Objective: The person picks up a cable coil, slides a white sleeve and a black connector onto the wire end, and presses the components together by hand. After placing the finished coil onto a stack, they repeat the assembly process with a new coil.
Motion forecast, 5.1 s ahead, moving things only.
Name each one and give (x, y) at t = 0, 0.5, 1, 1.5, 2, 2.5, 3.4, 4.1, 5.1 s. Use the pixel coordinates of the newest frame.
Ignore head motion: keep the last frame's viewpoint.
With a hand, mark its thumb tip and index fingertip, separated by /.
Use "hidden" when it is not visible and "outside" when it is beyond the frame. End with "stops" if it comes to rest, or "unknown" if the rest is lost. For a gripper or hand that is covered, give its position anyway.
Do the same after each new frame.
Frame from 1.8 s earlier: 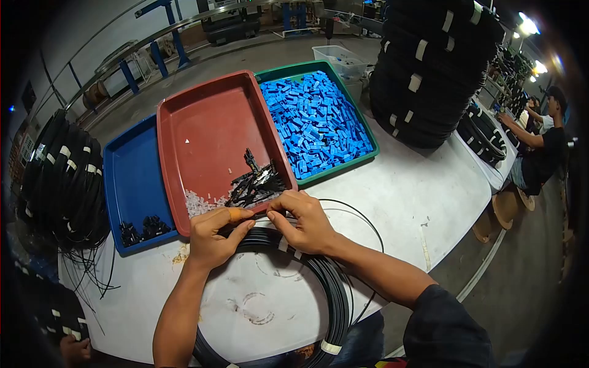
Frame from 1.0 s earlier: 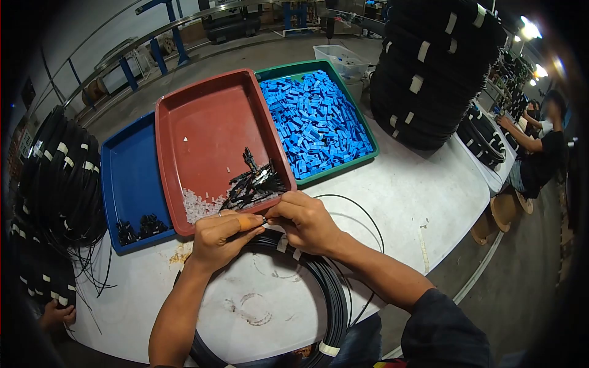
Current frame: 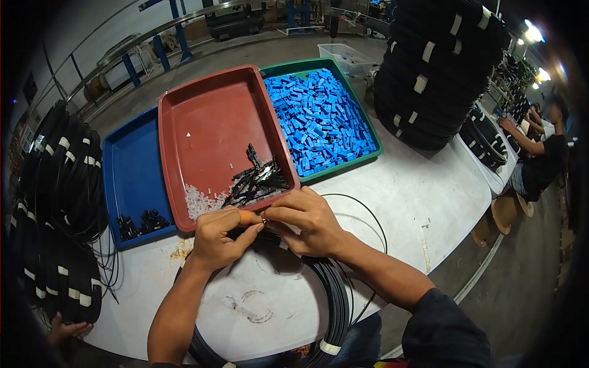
black cable coil with white tape: (269, 302) (268, 300) (258, 292) (253, 284) (250, 286) (256, 309) (257, 312) stops
black connector body: hidden hidden hidden (250, 154) (243, 146) (221, 192) (239, 207) (243, 222) (246, 231)
left hand: (259, 226)/(255, 222) (228, 198)/(231, 195) (250, 178)/(250, 166) (247, 155)/(250, 146) (238, 153)/(243, 145) (236, 204)/(232, 180) (254, 207)/(249, 188) (246, 227)/(242, 214) (255, 237)/(248, 225)
right hand: (272, 227)/(266, 217) (270, 234)/(265, 227) (271, 236)/(266, 230) (273, 237)/(266, 227) (273, 238)/(267, 229) (274, 232)/(267, 225) (275, 244)/(258, 238) (277, 233)/(265, 227) (272, 233)/(268, 225)

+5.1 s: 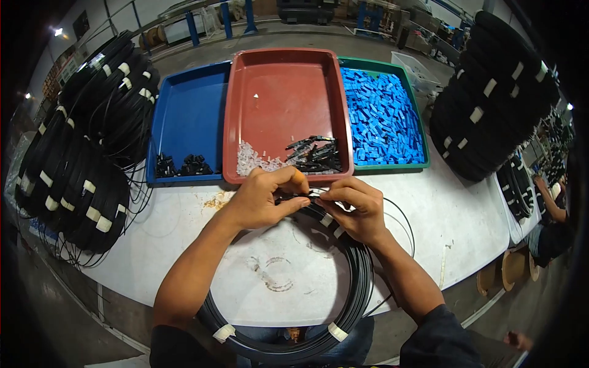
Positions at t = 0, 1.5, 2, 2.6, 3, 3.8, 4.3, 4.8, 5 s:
black cable coil with white tape: (283, 281) (270, 278) (271, 278) (270, 279) (268, 279) (279, 278) (288, 279) stops
black connector body: (300, 195) hidden hidden (311, 199) (313, 199) (313, 203) (313, 198) (311, 198) (319, 197)
left hand: (307, 203)/(304, 190) (311, 214)/(309, 203) (305, 207)/(304, 197) (304, 205)/(304, 196) (306, 207)/(305, 198) (307, 212)/(307, 203) (304, 203)/(306, 194) (309, 203)/(310, 198) (314, 206)/(313, 200)
right hand: (322, 205)/(323, 195) (322, 209)/(326, 205) (333, 209)/(325, 198) (330, 203)/(332, 195) (329, 204)/(329, 196) (330, 207)/(323, 200) (334, 202)/(328, 195) stops

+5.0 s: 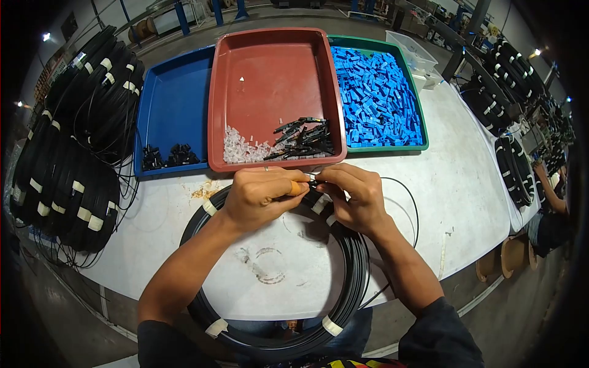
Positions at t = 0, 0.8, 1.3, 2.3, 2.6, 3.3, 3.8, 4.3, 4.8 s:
black cable coil with white tape: (275, 271) (274, 272) (276, 270) (275, 274) (276, 274) (274, 270) (272, 273) (272, 262) (264, 248)
black connector body: (307, 183) (305, 187) (308, 185) (312, 185) (310, 189) (308, 192) (298, 188) stops
left hand: (303, 194)/(301, 187) (303, 193)/(301, 187) (304, 191)/(304, 184) (306, 191)/(304, 186) (307, 190)/(305, 185) (304, 199)/(310, 184) (295, 194)/(298, 156) (288, 190)/(296, 151) (250, 153)/(254, 144)
right hand: (321, 187)/(321, 180) (319, 190)/(318, 181) (325, 187)/(320, 178) (318, 188)/(318, 177) (323, 189)/(323, 181) (324, 191)/(320, 183) (332, 198)/(309, 187) (326, 201)/(305, 186) (318, 197)/(307, 182)

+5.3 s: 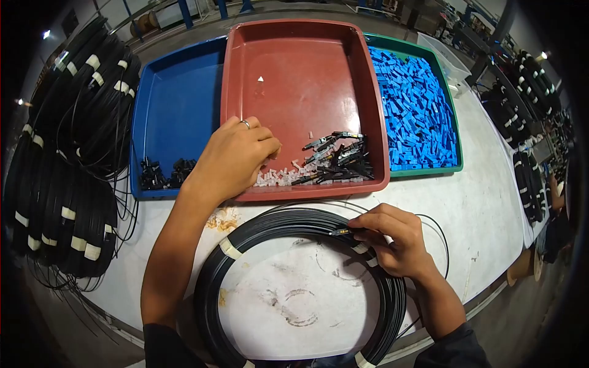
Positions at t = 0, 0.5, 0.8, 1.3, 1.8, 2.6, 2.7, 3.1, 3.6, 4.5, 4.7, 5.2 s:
black cable coil with white tape: (300, 294) (305, 300) (306, 314) (313, 326) (313, 328) (311, 326) (311, 327) (311, 323) stops
black connector body: (341, 232) (340, 230) (354, 220) (363, 223) (361, 227) (358, 229) (358, 234) (351, 236) (350, 239) (349, 253) (345, 256) (344, 258)
small translucent white sleeve: hidden (308, 154) (347, 199) (341, 217) (346, 223) (345, 229) (345, 234) hidden hidden hidden hidden hidden
left hand: (263, 161)/(269, 158) (297, 161)/(298, 149) (341, 204)/(342, 190) (332, 225)/(334, 206) (337, 230)/(339, 213) (337, 239)/(340, 224) (336, 242)/(341, 228) (330, 244)/(333, 231) (330, 244)/(340, 228) (342, 276)/(343, 249) (340, 275)/(338, 254) (336, 270)/(336, 257)
right hand: (360, 235)/(353, 222) (360, 233)/(355, 221) (366, 228)/(366, 217) (374, 228)/(378, 219) (376, 233)/(380, 224) (376, 232)/(377, 225) (377, 235)/(376, 227) (380, 240)/(371, 231) (372, 241)/(366, 234) (363, 249)/(361, 243) (359, 254)/(359, 248) (358, 253)/(358, 251)

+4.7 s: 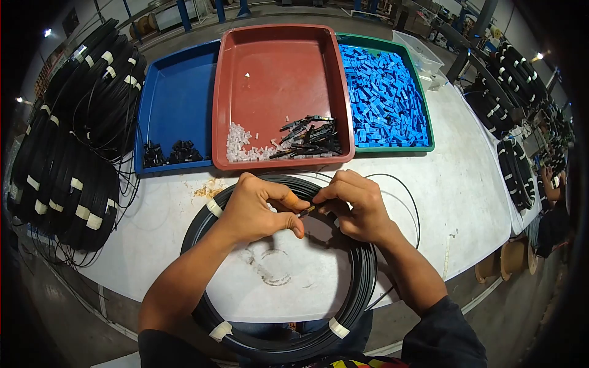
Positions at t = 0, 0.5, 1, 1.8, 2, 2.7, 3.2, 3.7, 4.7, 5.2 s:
black cable coil with white tape: (279, 270) (280, 271) (283, 273) (314, 261) (318, 247) (313, 228) (302, 241) (275, 273) stops
black connector body: (309, 210) (308, 211) (307, 210) (303, 205) (303, 206) (295, 212) (301, 202) (294, 204) (286, 214) (288, 212)
left hand: (305, 227)/(303, 208) (302, 222)/(301, 211) (305, 223)/(301, 212) (260, 162)/(272, 165) (329, 134)/(319, 131) (386, 118)/(398, 119) (375, 101)/(388, 97) (264, 186)/(272, 175) (277, 222)/(277, 211) (279, 219)/(280, 206)
right hand: (323, 210)/(320, 201) (322, 209)/(319, 202) (322, 211)/(320, 203) (315, 206)/(313, 198) (315, 209)/(315, 202) (317, 230)/(307, 200) (315, 211)/(314, 198) (309, 210)/(303, 197) (316, 225)/(292, 211) (317, 224)/(296, 212)

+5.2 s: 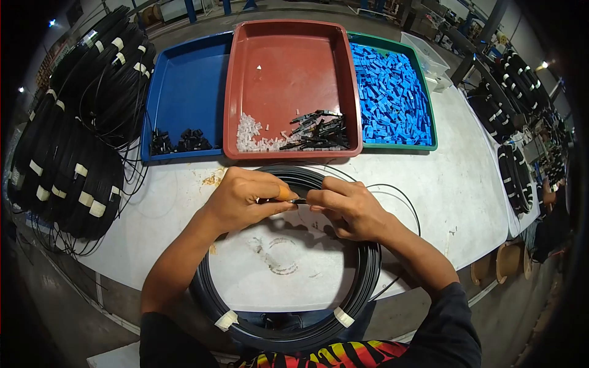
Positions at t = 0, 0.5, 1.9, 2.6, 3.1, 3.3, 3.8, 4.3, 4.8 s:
black connector body: (299, 201) (298, 201) (309, 188) (309, 191) (308, 192) (308, 193) (312, 195) (310, 193) (317, 196)
blue connector housing: hidden hidden (274, 187) (282, 193) (284, 192) (287, 194) (294, 199) (293, 194) (301, 201)
left hand: (291, 208)/(292, 195) (291, 208)/(292, 197) (278, 196)/(278, 185) (289, 202)/(291, 169) (292, 203)/(291, 174) (297, 205)/(294, 178) (292, 208)/(298, 184) (297, 203)/(300, 180) (303, 204)/(312, 190)
right hand: (326, 215)/(308, 202) (329, 221)/(303, 198) (328, 194)/(334, 189) (329, 195)/(334, 191) (327, 196)/(333, 192) (326, 199)/(333, 191) (327, 197)/(332, 189) (323, 197)/(329, 187) (327, 200)/(330, 193)

